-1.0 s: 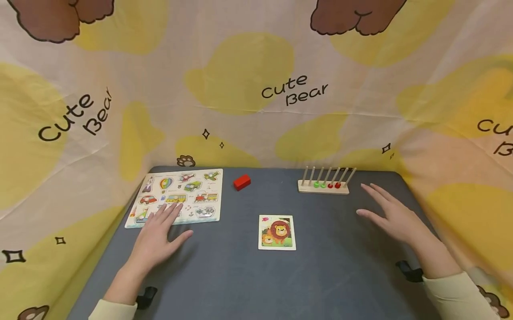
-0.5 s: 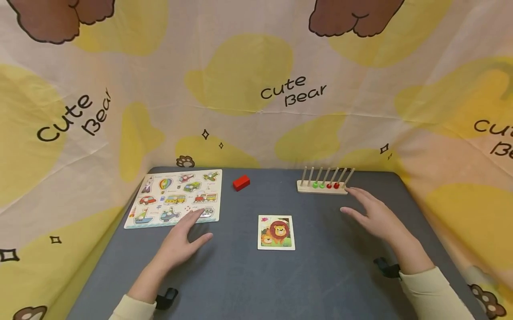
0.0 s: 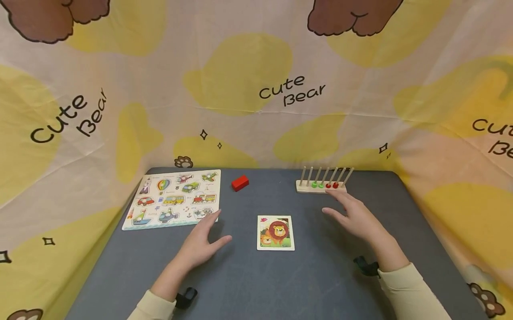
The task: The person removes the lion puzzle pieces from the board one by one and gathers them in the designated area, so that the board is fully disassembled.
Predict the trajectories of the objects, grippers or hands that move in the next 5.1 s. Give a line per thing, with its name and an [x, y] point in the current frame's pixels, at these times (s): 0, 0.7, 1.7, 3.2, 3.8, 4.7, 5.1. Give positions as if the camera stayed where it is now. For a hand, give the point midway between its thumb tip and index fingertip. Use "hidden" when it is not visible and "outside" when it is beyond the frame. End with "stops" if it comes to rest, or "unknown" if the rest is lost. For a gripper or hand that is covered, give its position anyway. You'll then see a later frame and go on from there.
left hand: [222, 224] [242, 227] [258, 224] [259, 225] unknown
right hand: [322, 201] [295, 204] [269, 218] [260, 223] [259, 223] [261, 220] [265, 216]

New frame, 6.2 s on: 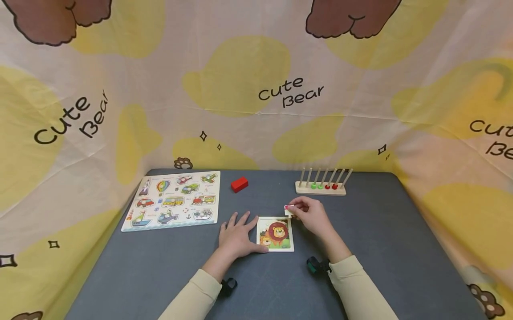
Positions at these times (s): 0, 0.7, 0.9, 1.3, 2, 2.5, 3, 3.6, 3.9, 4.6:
white puzzle piece with pink mark: [288, 210] [304, 210] [308, 210] [314, 209] stops
right hand: [286, 207] [302, 206] [305, 206] [311, 205] [311, 206] [311, 201] [304, 198] [291, 204] [285, 208] [274, 216]

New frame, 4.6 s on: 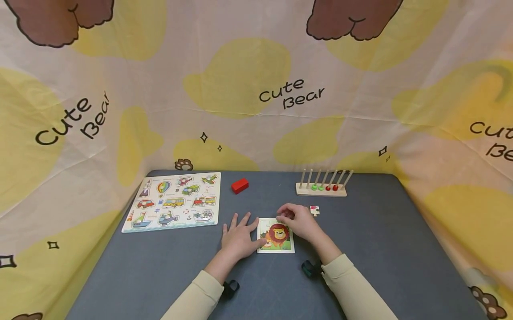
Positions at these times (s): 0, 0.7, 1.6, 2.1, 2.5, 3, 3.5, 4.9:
white puzzle piece with lion mane: [274, 223] [274, 223] [273, 223] [273, 222] [273, 223] [277, 216] [284, 214] [304, 208]
right hand: [274, 218] [265, 225] [264, 227] [266, 226] [267, 225] [272, 216] [279, 211] [303, 204]

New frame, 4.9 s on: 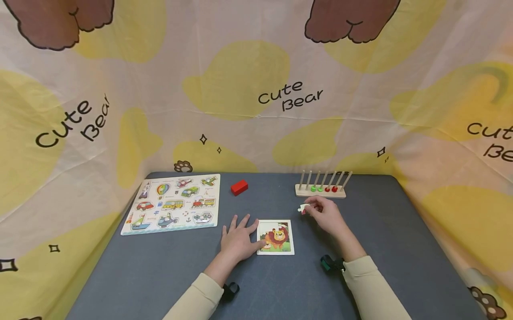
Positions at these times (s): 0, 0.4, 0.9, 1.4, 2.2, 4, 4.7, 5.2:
white puzzle piece with lion mane: [304, 209] [309, 207] [318, 207] [326, 207] [329, 209] hidden hidden [332, 212]
right hand: [302, 206] [308, 204] [317, 204] [325, 204] [328, 206] [316, 203] [303, 209] [294, 212]

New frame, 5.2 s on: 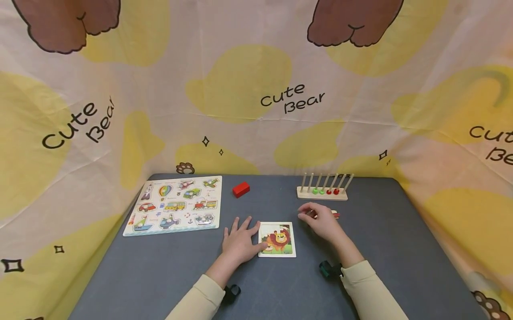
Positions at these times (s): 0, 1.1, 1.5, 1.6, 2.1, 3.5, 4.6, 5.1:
puzzle piece with dark green leaves: [286, 228] [286, 228] [287, 228] [286, 228] [286, 227] [288, 222] [303, 216] [310, 215]
right hand: [296, 214] [279, 229] [279, 232] [279, 232] [279, 231] [284, 218] [299, 213] [307, 212]

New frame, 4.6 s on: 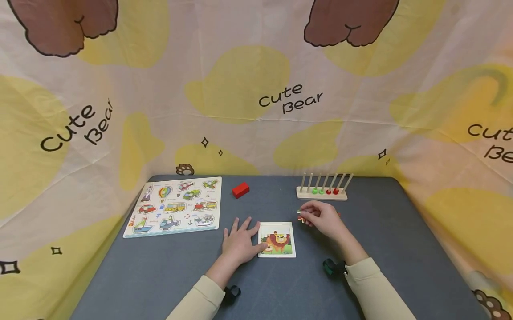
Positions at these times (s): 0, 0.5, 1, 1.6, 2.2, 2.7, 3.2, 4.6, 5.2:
puzzle piece with dark green leaves: [302, 216] [310, 215] [315, 213] [325, 211] [332, 211] [342, 212] [347, 213] [348, 214] hidden
right hand: [298, 213] [306, 212] [313, 210] [322, 208] [330, 208] [339, 208] [344, 208] [343, 204] [331, 201]

